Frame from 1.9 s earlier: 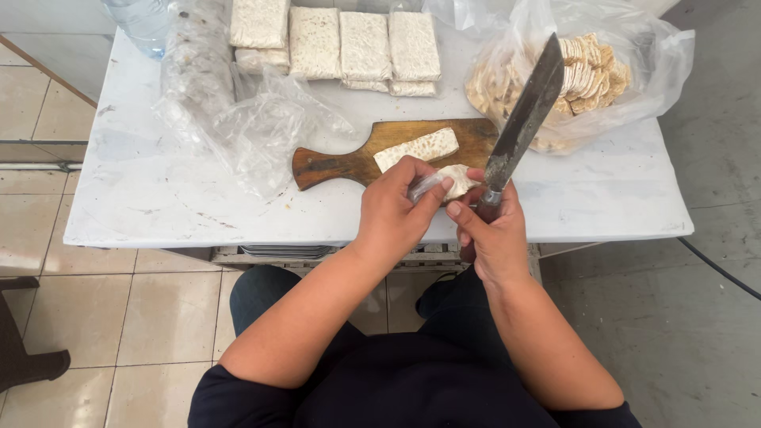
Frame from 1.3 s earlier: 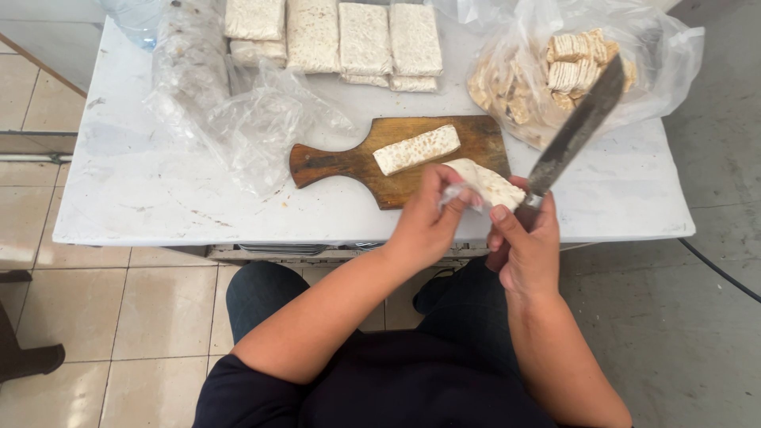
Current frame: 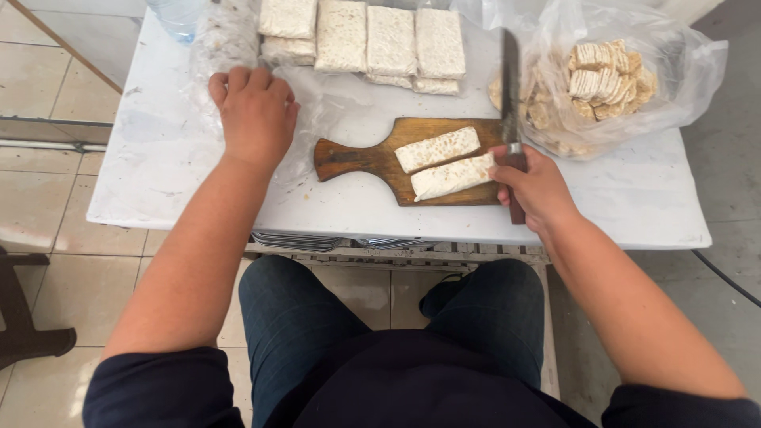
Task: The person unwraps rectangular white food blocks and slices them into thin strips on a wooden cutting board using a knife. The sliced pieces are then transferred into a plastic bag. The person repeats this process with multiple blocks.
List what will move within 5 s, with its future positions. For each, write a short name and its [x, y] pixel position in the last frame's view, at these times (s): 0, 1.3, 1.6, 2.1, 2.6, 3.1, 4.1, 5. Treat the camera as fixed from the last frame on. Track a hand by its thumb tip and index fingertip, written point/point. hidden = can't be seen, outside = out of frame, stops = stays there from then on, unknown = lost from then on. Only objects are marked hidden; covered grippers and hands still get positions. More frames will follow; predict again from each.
knife with dark wooden handle: [511, 121] [500, 197] [494, 198] [493, 193] [492, 202] [479, 181] [493, 208] [488, 203]
white tempeh strip: [438, 149] [452, 157] [448, 155] [434, 155] [427, 154] stops
left hand: [291, 106]/[287, 102] [461, 202]/[456, 144] [455, 197]/[452, 145] [465, 187]/[463, 151] [465, 182]/[465, 155] [463, 181]/[462, 155] stops
right hand: [491, 170]/[494, 153] [516, 239]/[514, 218] [506, 239]/[507, 216] [512, 237]/[510, 221] [515, 250]/[509, 234] [497, 216]/[492, 208] [516, 251]/[507, 236] [509, 239]/[501, 230]

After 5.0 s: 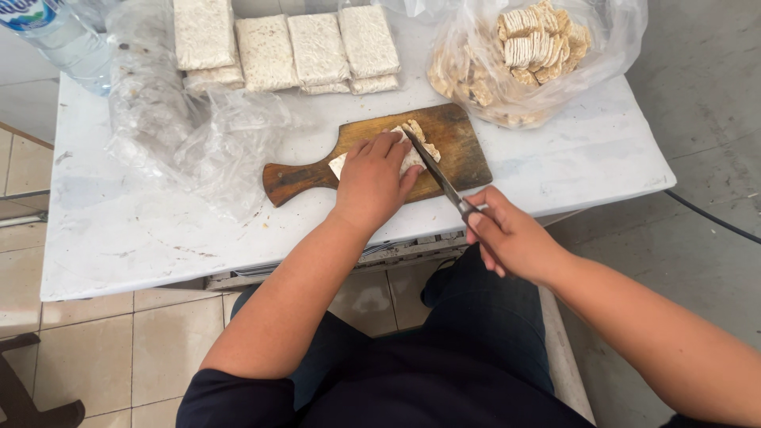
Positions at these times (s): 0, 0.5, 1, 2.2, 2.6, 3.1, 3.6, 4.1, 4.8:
right hand: [472, 219]/[465, 212] [465, 214]/[458, 204] [480, 240]/[470, 229] [462, 212]/[456, 201] [471, 221]/[464, 210] [463, 215]/[454, 205] [474, 234]/[465, 223] [474, 219]/[465, 208] [481, 230]/[472, 221]

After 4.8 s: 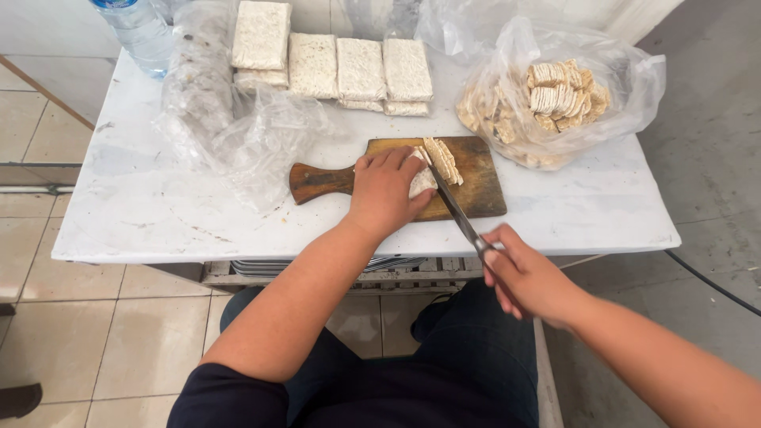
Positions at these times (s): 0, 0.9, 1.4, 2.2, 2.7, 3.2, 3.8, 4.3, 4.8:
knife with dark wooden handle: [461, 220] [439, 184] [459, 205] [448, 201] [459, 206] [442, 193] [455, 196] [457, 207] [457, 216]
right hand: [487, 258]/[480, 249] [455, 212]/[451, 207] [479, 234]/[473, 226] [463, 227]/[458, 221] [482, 241]/[475, 232] [456, 218]/[453, 213] [473, 224]/[469, 217] [479, 243]/[473, 232] [480, 244]/[472, 235]

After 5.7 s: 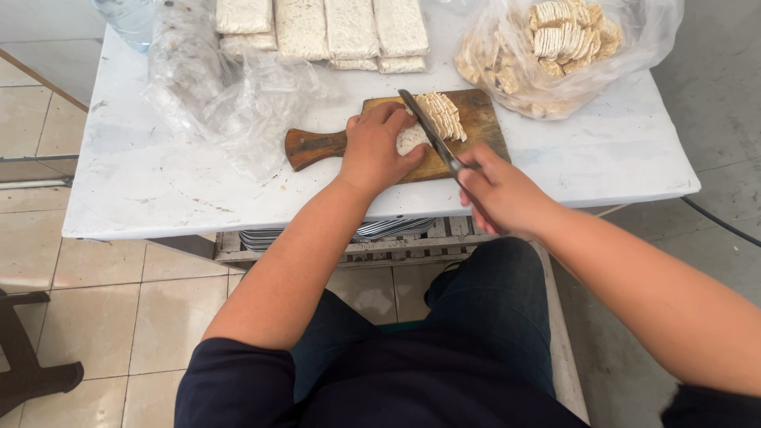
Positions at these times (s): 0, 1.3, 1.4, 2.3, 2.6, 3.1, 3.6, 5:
knife with dark wooden handle: [440, 147] [450, 159] [444, 153] [454, 159] [453, 162] [460, 175] [454, 163] [431, 142]
right hand: [463, 177]/[459, 171] [474, 195]/[467, 189] [466, 185]/[460, 177] [479, 194]/[473, 189] [475, 197]/[469, 191] [488, 207]/[484, 205] [477, 197]/[471, 190] [449, 167]/[449, 166]

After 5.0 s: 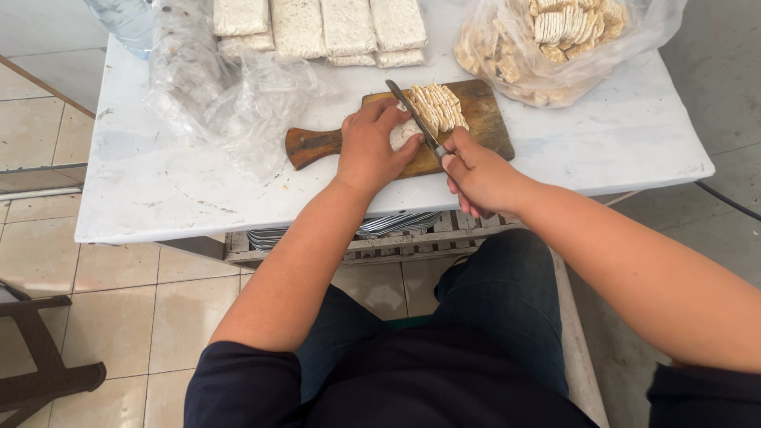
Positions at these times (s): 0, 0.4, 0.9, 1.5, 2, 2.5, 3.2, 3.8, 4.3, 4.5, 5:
knife with dark wooden handle: [428, 137] [475, 184] [443, 151] [471, 187] [431, 140] [473, 177] [431, 146] [449, 159] [435, 150] [468, 188] [442, 155]
right hand: [446, 162]/[447, 160] [501, 215]/[503, 219] [465, 183]/[464, 181] [495, 215]/[494, 217] [446, 162]/[443, 159] [500, 209]/[501, 216] [449, 173]/[448, 172] [474, 195]/[469, 188] [453, 173]/[450, 171] [499, 221]/[497, 225] [467, 186]/[463, 183]

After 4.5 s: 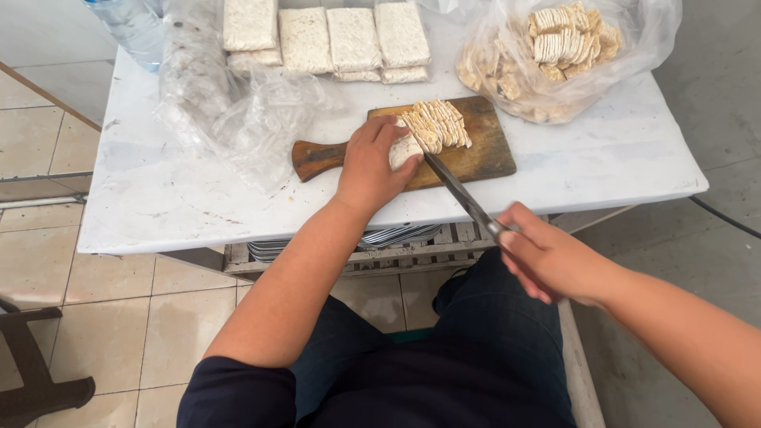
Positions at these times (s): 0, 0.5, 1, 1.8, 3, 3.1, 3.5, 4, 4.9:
knife with dark wooden handle: [467, 202] [442, 169] [455, 193] [451, 156] [467, 187] [469, 186] [453, 164] [462, 181] [446, 157]
row of thin tempeh slices: [438, 125] [438, 125] [438, 125] [461, 124] stops
left hand: [416, 158]/[404, 131] [412, 157]/[402, 131] [414, 157]/[402, 131] [420, 160]/[411, 122] stops
right hand: [498, 235]/[496, 239] [466, 200]/[462, 196] [483, 221]/[478, 222] [467, 178]/[464, 174] [493, 220]/[491, 220] [497, 219]/[494, 219] [475, 198]/[472, 193] [486, 212]/[485, 214] [467, 192]/[465, 187]

